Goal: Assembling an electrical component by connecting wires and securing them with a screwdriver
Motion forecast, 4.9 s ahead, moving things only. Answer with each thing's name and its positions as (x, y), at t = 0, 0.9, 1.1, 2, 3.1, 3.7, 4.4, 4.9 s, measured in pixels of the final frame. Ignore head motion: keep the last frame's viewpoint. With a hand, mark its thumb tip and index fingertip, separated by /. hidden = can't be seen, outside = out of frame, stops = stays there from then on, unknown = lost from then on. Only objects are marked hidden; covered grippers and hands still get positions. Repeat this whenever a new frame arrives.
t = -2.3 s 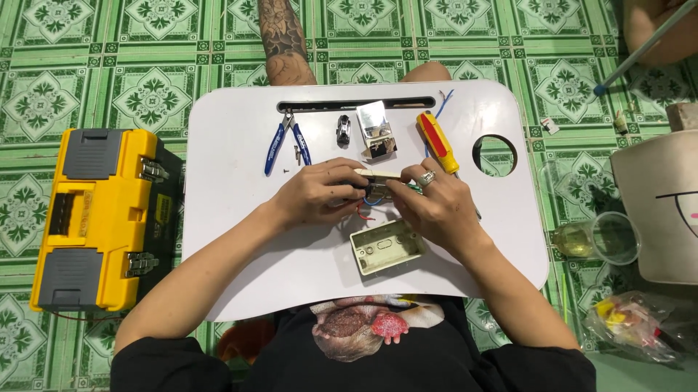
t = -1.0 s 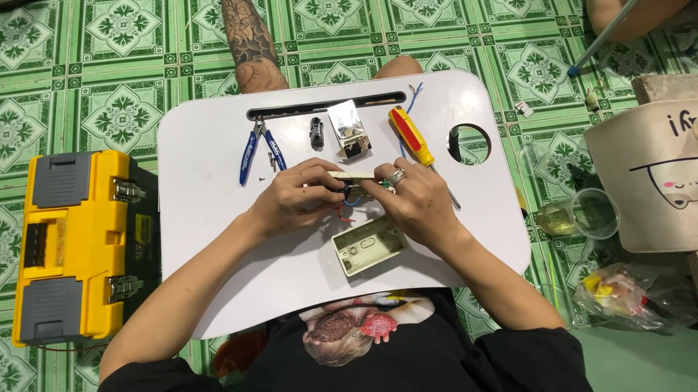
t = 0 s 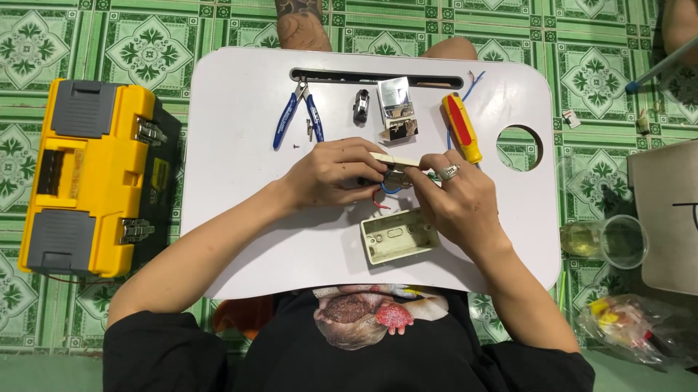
cream socket faceplate with red and blue wires: (390, 172) (383, 190) (383, 191) (382, 190) (381, 192) (379, 197) (381, 198) (384, 189)
left hand: (385, 184)/(381, 182) (384, 174)/(385, 168) (382, 172)/(382, 169) (380, 169)/(381, 166) (375, 174)/(374, 174) (373, 183)/(373, 183) (360, 216)/(378, 178) (362, 206)/(381, 167)
right hand: (416, 170)/(411, 171) (407, 176)/(403, 172) (406, 178)/(402, 172) (406, 176)/(403, 171) (404, 177)/(403, 173) (404, 181)/(402, 177) (403, 182)/(402, 177) (407, 177)/(406, 172)

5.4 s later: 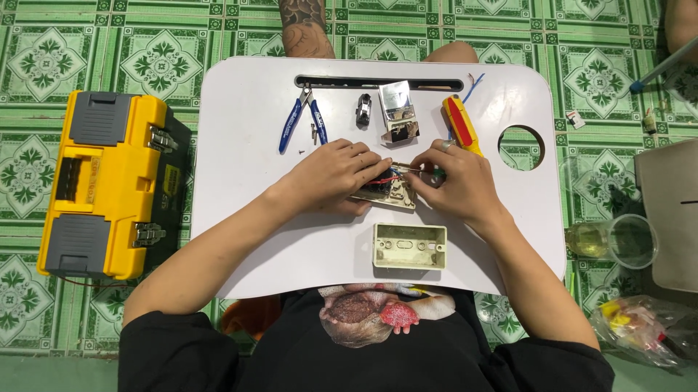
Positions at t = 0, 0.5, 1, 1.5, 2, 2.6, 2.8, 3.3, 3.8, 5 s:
small green-handled screwdriver: (431, 172) hidden hidden hidden hidden hidden hidden hidden (431, 189) (439, 171)
left hand: (368, 206)/(384, 166) (376, 204)/(383, 166) (373, 203)/(385, 166) (365, 201)/(397, 167) (367, 204)/(398, 167) (370, 205)/(399, 168) (370, 209)/(399, 167) (361, 187)/(402, 147) (390, 192)/(396, 185) (373, 205)/(393, 162)
right hand: (409, 175)/(414, 166) (408, 182)/(400, 166) (413, 175)/(402, 168) (417, 179)/(408, 177) (422, 179)/(409, 167) (419, 182)/(411, 168) (421, 180)/(410, 167) (428, 156)/(424, 152) (404, 180)/(400, 183) (410, 170)/(409, 167)

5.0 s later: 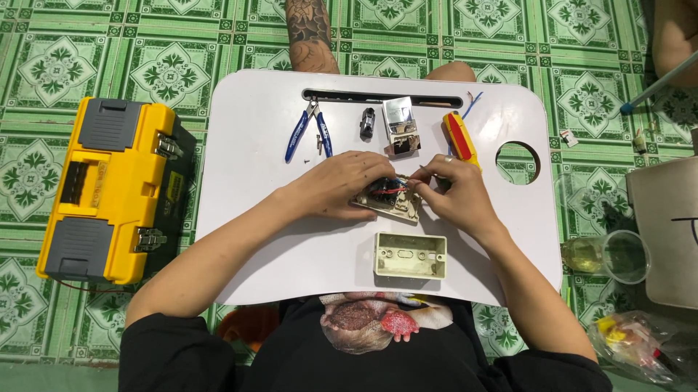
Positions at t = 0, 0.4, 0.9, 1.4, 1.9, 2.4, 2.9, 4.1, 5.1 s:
cream socket faceplate with red and blue wires: (389, 197) (392, 195) (402, 181) (402, 169) (393, 164) (396, 158) (394, 156) (406, 176) (405, 180)
small green-handled screwdriver: (440, 183) (441, 179) (447, 193) (469, 186) (462, 189) (455, 192) (448, 194) hidden hidden
left hand: (375, 214)/(395, 174) (386, 212)/(390, 187) (390, 196)/(394, 193) (392, 190)/(393, 175) (386, 188)/(389, 173) (391, 186)/(392, 176) (388, 184)/(383, 160) (397, 195)/(399, 194) (397, 203)/(399, 199)
right hand: (412, 182)/(411, 178) (408, 180)/(409, 177) (411, 178)/(413, 174) (439, 166)/(434, 163) (402, 190)/(404, 181) (393, 187)/(397, 179) (407, 178)/(414, 181) (414, 185)/(415, 187) (420, 181)/(409, 183)

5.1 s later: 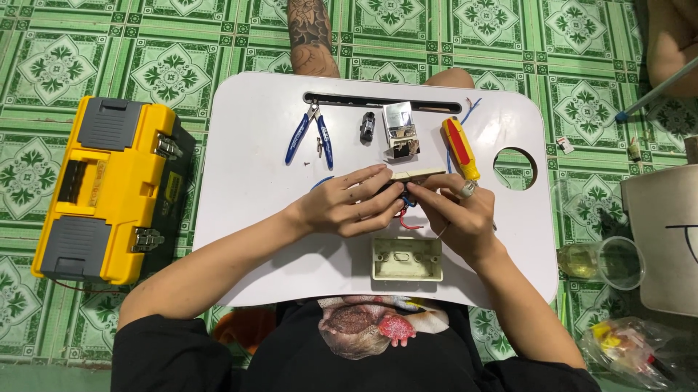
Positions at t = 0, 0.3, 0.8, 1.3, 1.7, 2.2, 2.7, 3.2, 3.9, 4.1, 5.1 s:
cream socket faceplate with red and blue wires: (406, 184) (405, 184) (390, 177) (393, 171) (388, 186) (374, 190) (357, 188) (368, 170) (366, 172) (361, 189) (310, 132)
small green-handled screwdriver: hidden hidden (467, 198) (455, 194) (455, 192) (444, 192) (443, 191) (444, 193) (440, 193) (443, 185) (388, 188)
left hand: (398, 207)/(399, 202) (399, 208)/(399, 203) (393, 197)/(397, 197) (389, 190)/(396, 190) (378, 193)/(387, 186) (361, 203)/(390, 184) (357, 209)/(381, 176) (350, 167)/(367, 125) (353, 179)/(376, 134) (364, 205)/(388, 158) (285, 126)/(312, 83)
right hand: (420, 185)/(409, 187) (414, 185)/(407, 190) (429, 183)/(435, 177) (425, 184)/(424, 183) (429, 182)/(421, 182) (424, 183)/(418, 182) (424, 185)/(418, 184) (425, 187)/(416, 181) (416, 185)/(408, 180) (432, 174)/(424, 169) (423, 180)/(422, 163)

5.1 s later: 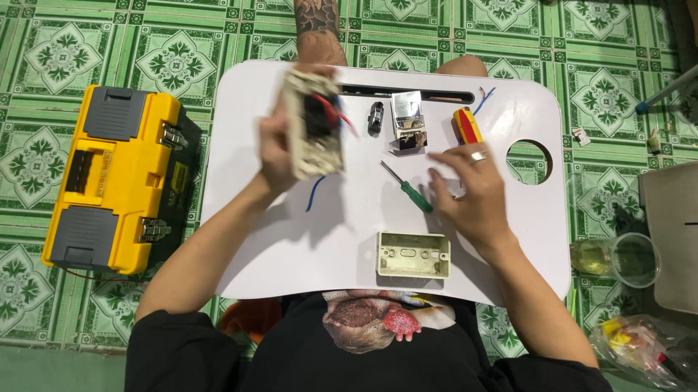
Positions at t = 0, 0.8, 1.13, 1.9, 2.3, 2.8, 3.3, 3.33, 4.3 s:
cream socket faceplate with red and blue wires: (314, 123) (248, 95) (245, 95) (319, 129) (335, 139) (336, 138) (340, 139) (339, 140) (334, 130)
blue-handled wire cutters: hidden (301, 125) (322, 132) (396, 159) (390, 157) (387, 155) (382, 155) (382, 155) (406, 156)
left hand: (288, 116)/(317, 71) (225, 96)/(212, 30) (220, 100)/(212, 40) (300, 137)/(303, 81) (321, 146)/(322, 85) (323, 143)/(326, 84) (325, 142)/(332, 90) (325, 142)/(332, 90) (320, 143)/(317, 99)
right hand: (432, 173)/(431, 156) (306, 131)/(327, 101) (299, 132)/(317, 97) (397, 164)/(398, 135) (381, 168)/(395, 133) (382, 165)/(389, 133) (379, 166)/(387, 133) (379, 166)/(387, 134) (393, 161)/(402, 134)

